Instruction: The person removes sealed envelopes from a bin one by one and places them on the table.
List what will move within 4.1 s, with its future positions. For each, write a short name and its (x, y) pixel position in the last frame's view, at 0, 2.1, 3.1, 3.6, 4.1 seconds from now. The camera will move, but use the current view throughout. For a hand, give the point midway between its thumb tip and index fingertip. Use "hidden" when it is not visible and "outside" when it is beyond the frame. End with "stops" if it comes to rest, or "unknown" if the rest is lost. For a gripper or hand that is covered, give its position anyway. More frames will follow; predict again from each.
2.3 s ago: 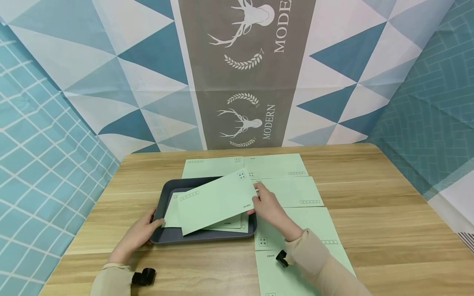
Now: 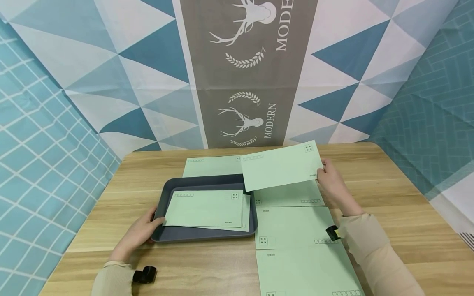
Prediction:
light green envelope: (282, 166) (340, 163) (343, 167) (342, 162) (342, 162)
right hand: (318, 164) (378, 164) (381, 169) (380, 162) (379, 161)

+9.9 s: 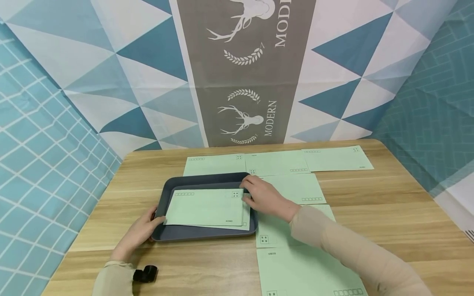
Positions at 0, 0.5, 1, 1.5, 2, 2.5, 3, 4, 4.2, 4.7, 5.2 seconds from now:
right hand: (236, 194) (229, 202) (229, 204) (230, 203) (230, 200) (229, 200) (227, 200) (229, 191) (230, 190) (232, 196) (234, 197)

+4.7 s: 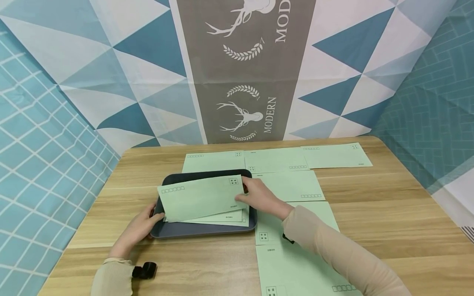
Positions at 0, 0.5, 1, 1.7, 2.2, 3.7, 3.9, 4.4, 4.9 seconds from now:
light green envelope: (202, 198) (202, 197) (206, 196) (211, 182) (220, 174) (247, 172) (253, 169) (270, 157) (290, 154)
right hand: (231, 193) (233, 194) (235, 181) (242, 180) (256, 177) (280, 160) (286, 159) (304, 155) (324, 158)

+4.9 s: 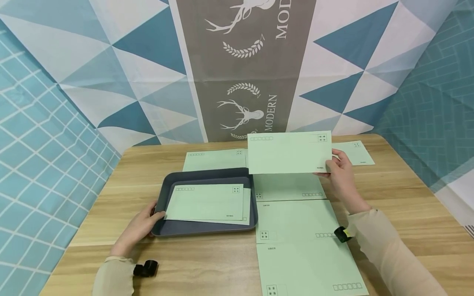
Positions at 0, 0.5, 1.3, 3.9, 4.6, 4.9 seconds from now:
light green envelope: (290, 153) (309, 154) (332, 158) hidden (359, 179) hidden
right hand: (325, 156) (344, 154) (370, 159) unknown

